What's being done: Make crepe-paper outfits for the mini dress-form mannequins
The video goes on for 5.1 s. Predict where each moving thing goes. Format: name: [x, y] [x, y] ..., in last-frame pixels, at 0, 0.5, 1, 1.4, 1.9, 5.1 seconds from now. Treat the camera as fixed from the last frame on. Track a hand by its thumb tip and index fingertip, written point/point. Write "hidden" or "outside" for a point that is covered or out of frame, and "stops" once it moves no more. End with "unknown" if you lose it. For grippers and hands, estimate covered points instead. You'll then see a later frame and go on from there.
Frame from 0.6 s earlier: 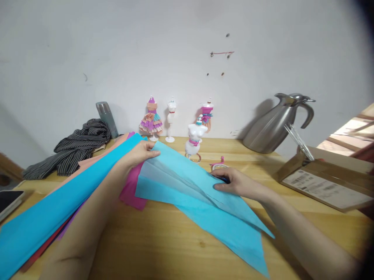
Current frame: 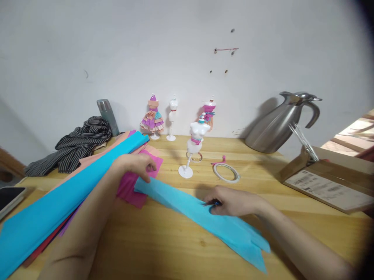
light blue crepe paper piece: [198, 212] [197, 211] [198, 205] [200, 196] [200, 189] [179, 180]
small dark thread snips: [213, 203] [209, 196] [212, 189] [220, 177] [226, 169] hidden
left hand: [148, 181]/[156, 172] [160, 186]/[167, 177] [153, 181]/[157, 178] [156, 171]/[160, 165] [159, 163]/[160, 161] unknown
right hand: [217, 211]/[221, 211] [211, 204]/[207, 200] [208, 196]/[211, 196] [210, 182]/[220, 184] [215, 172]/[230, 176] [214, 168]/[212, 173]

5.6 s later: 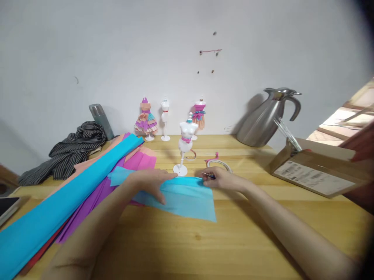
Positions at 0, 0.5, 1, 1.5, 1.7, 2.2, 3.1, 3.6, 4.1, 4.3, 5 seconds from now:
light blue crepe paper piece: [171, 194] [170, 195] [169, 195] [168, 197] [169, 198] [166, 199] [170, 192] [171, 190] [170, 187] [168, 186] [170, 191]
small dark thread snips: [209, 175] [209, 167] [208, 171] [206, 180] [204, 191] [202, 210] [209, 186] [212, 190] [211, 188] [212, 189] [208, 200]
left hand: [165, 202]/[178, 176] [172, 181]/[172, 176] [159, 176]/[160, 179] [159, 178]/[161, 178] [156, 173]/[159, 173] [163, 181]/[166, 179] [159, 207]/[157, 198] [162, 191]/[160, 191] [161, 188]/[157, 190] [159, 185]/[156, 187] [171, 212]/[170, 202]
right hand: [204, 184]/[204, 183] [205, 168]/[203, 171] [202, 169]/[202, 174] [201, 186]/[200, 186] [205, 198]/[199, 197] [211, 233]/[202, 220] [206, 199]/[210, 195] [217, 202]/[214, 198] [217, 200]/[218, 193] [220, 200]/[218, 193] [212, 210]/[213, 210]

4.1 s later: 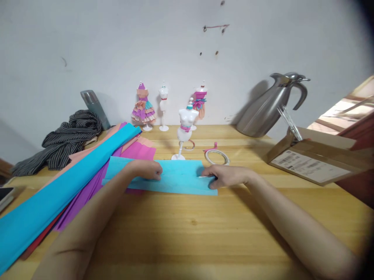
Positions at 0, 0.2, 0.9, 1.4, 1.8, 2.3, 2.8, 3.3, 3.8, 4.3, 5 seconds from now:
small dark thread snips: [208, 177] [209, 178] [204, 189] [196, 198] [200, 183] [205, 171] [209, 171] [207, 171] [209, 175] [201, 175] [201, 174]
left hand: [158, 178]/[154, 180] [156, 175]/[153, 177] [167, 200]/[166, 191] [166, 197]/[168, 189] [169, 178]/[166, 173] [152, 178]/[148, 179] [152, 180]/[156, 177] [167, 185]/[172, 177] [178, 199]/[178, 188] [180, 200]/[183, 193] [171, 191]/[171, 192]
right hand: [213, 188]/[214, 182] [216, 188]/[215, 182] [207, 197]/[209, 198] [205, 205]/[202, 204] [203, 190]/[202, 192] [210, 181]/[205, 179] [210, 180]/[204, 179] [211, 180]/[204, 177] [207, 184]/[204, 183] [201, 184]/[199, 180] [200, 181]/[198, 179]

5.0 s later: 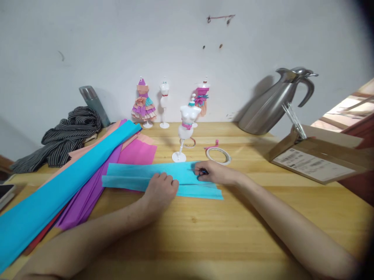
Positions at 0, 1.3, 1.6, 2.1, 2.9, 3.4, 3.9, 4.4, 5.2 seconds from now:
light blue crepe paper piece: [162, 176] [164, 197] [163, 193] [157, 182] [173, 201] [174, 206] [170, 194] [168, 197] [166, 196]
small dark thread snips: [202, 172] [198, 166] [199, 167] [207, 167] [206, 177] [206, 183] [206, 174] [209, 172] [209, 159]
left hand: [171, 189]/[171, 190] [183, 230]/[182, 227] [182, 219]/[181, 214] [185, 217]/[181, 195] [156, 224]/[156, 225] [167, 204]/[166, 197] [164, 194]/[167, 184] [160, 192]/[163, 192] [168, 193]/[171, 192]
right hand: [201, 179]/[199, 177] [196, 171]/[190, 163] [197, 170]/[195, 168] [203, 168]/[203, 171] [207, 182]/[206, 181] [205, 194]/[204, 191] [204, 181]/[210, 180] [206, 182]/[208, 181] [203, 166]/[201, 163]

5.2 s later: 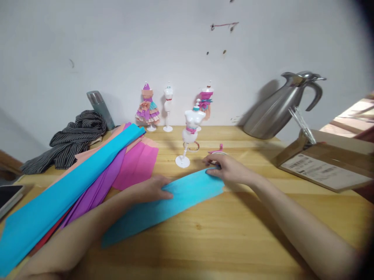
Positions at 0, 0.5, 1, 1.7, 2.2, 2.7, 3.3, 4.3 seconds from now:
light blue crepe paper piece: [171, 201] [176, 193] [178, 188] [185, 174] [189, 171] [187, 199] [183, 188] [179, 192]
small dark thread snips: [214, 163] [233, 153] [237, 150] [232, 151] [231, 150] [230, 151] [228, 150] [226, 151]
left hand: [173, 198]/[175, 197] [179, 192]/[179, 191] [172, 201]/[185, 191] [209, 200]/[195, 195] [199, 181]/[192, 185] [198, 187]/[186, 189] [184, 160]/[169, 165] [180, 162]/[168, 167]
right hand: [208, 170]/[206, 167] [227, 159]/[222, 161] [233, 169]/[222, 160] [220, 164]/[227, 165] [219, 162]/[223, 161] [223, 161]/[227, 162] [217, 160]/[218, 161] [213, 156]/[217, 158]

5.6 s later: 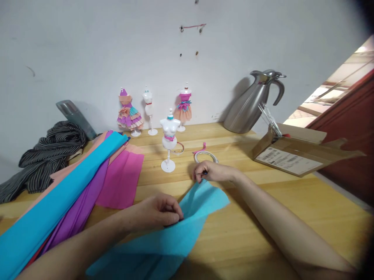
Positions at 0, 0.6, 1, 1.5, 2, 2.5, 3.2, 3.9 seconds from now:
light blue crepe paper piece: [168, 237] [158, 219] [152, 202] [148, 198] [146, 196] [146, 191] [149, 200] [147, 200]
small dark thread snips: [202, 173] [207, 173] [204, 170] [189, 199] [194, 193] [195, 171] [202, 176] [203, 186]
left hand: [182, 219]/[182, 221] [153, 203]/[149, 204] [141, 177]/[143, 172] [144, 224]/[148, 228] [144, 217]/[145, 224] [148, 206]/[150, 192] [153, 217]/[157, 208] [158, 226]/[159, 225]
right hand: [202, 181]/[201, 186] [207, 183]/[207, 185] [207, 181]/[205, 178] [200, 206]/[193, 206] [201, 196]/[199, 200] [193, 176]/[194, 178] [205, 185]/[204, 183] [210, 197]/[206, 193]

